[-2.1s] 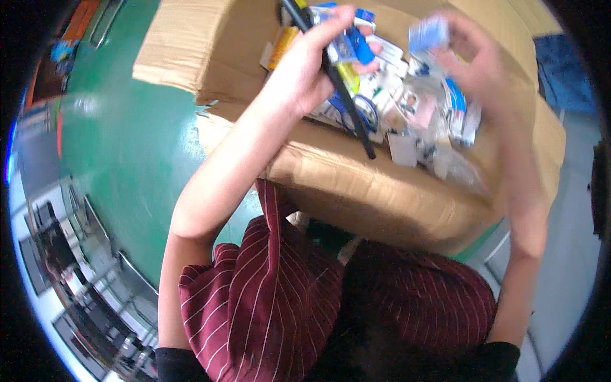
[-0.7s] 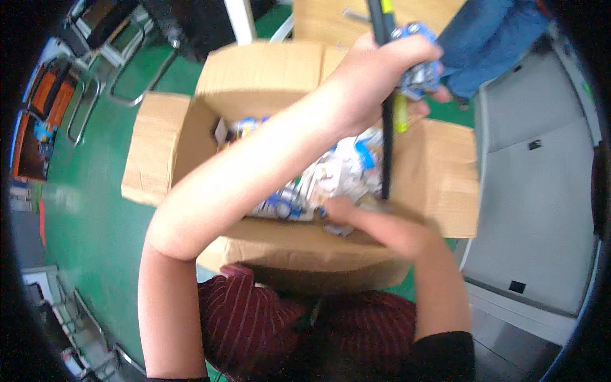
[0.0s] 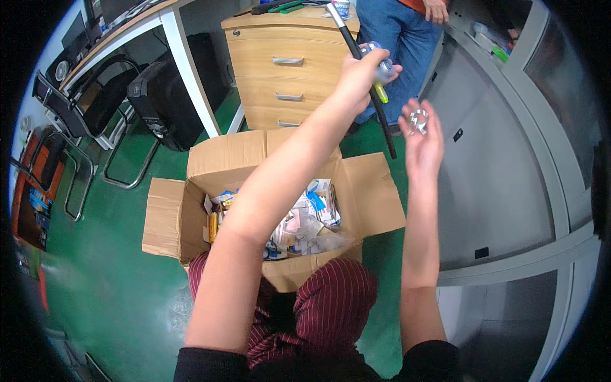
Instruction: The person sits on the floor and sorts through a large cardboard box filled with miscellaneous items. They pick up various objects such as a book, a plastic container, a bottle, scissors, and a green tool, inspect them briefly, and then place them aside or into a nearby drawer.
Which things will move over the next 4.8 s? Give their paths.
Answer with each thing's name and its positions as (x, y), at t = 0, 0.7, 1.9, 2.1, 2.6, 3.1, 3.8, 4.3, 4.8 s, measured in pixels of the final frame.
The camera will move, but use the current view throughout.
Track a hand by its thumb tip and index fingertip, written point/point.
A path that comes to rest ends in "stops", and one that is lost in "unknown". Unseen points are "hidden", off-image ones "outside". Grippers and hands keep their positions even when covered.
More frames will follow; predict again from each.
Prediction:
bunch of stationery with long black pen, yellow highlighter and blue packs: (373, 74) hidden (396, 124) (413, 101) (427, 73) (444, 58) (454, 22) (434, 14) hidden
left hand: (387, 52)/(383, 53) (411, 77)/(399, 90) (369, 171)/(361, 152) (353, 145)/(335, 118) (325, 208)/(326, 200) (315, 223)/(320, 220) (315, 232)/(320, 228) (319, 230)/(323, 225) (215, 259)/(213, 253)
right hand: (435, 114)/(423, 103) (400, 103)/(394, 98) (422, 110)/(402, 104) (443, 80)/(424, 75) (435, 29)/(436, 34) (443, 15)/(457, 29) outside/(469, 16) outside/(481, 12) unknown

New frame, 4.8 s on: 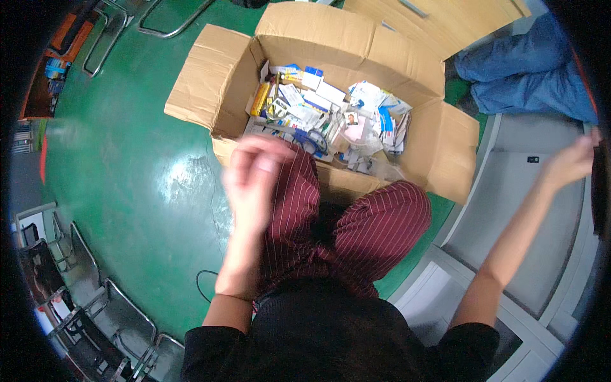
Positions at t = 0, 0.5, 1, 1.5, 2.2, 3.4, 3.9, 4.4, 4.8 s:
large open cardboard box: (329, 110) (331, 115) (329, 117) (334, 113) (327, 125) stops
clear plastic pouch with pink card: (354, 130) (354, 130) (354, 130) (354, 130) (354, 130) (354, 130) (354, 130) (352, 134) (343, 140)
left hand: (279, 157)/(279, 148) (257, 151)/(257, 134) (265, 154)/(255, 138) (252, 154)/(250, 142) unknown

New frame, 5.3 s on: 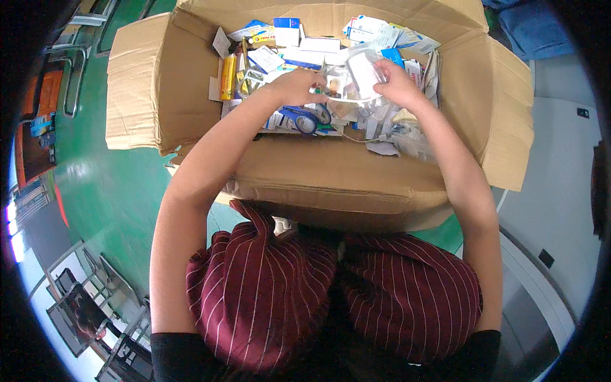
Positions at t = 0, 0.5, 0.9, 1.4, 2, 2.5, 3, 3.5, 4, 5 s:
clear plastic pouch with pink card: (363, 74) (367, 67) (365, 75) (384, 69) hidden hidden hidden hidden hidden hidden
white plastic cable tie: (344, 99) (333, 80) (279, 18) hidden hidden hidden hidden hidden hidden hidden
left hand: (324, 99)/(325, 83) (311, 87)/(308, 81) (265, 38)/(253, 37) (321, 87)/(319, 73) outside (181, 364)/(180, 356) outside (129, 372)/(135, 372) (83, 319)/(87, 318) (35, 235)/(37, 235)
right hand: (375, 88)/(374, 66) (387, 57)/(395, 51) (375, 78)/(394, 83) (397, 70)/(394, 63) (419, 110)/(421, 104) outside outside (107, 346)/(117, 346) (39, 204)/(41, 205) (23, 198)/(24, 195)

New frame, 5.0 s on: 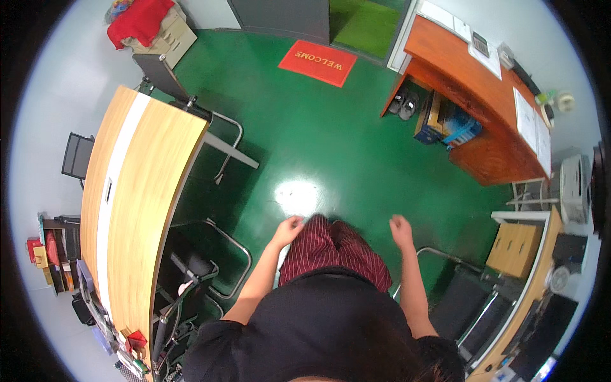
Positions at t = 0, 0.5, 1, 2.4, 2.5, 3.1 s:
left hand: (301, 220)/(300, 215) (310, 77)/(307, 78) outside/(349, 1) outside outside outside
right hand: (392, 221)/(395, 217) (373, 71)/(373, 70) (380, 0)/(380, 0) outside outside outside

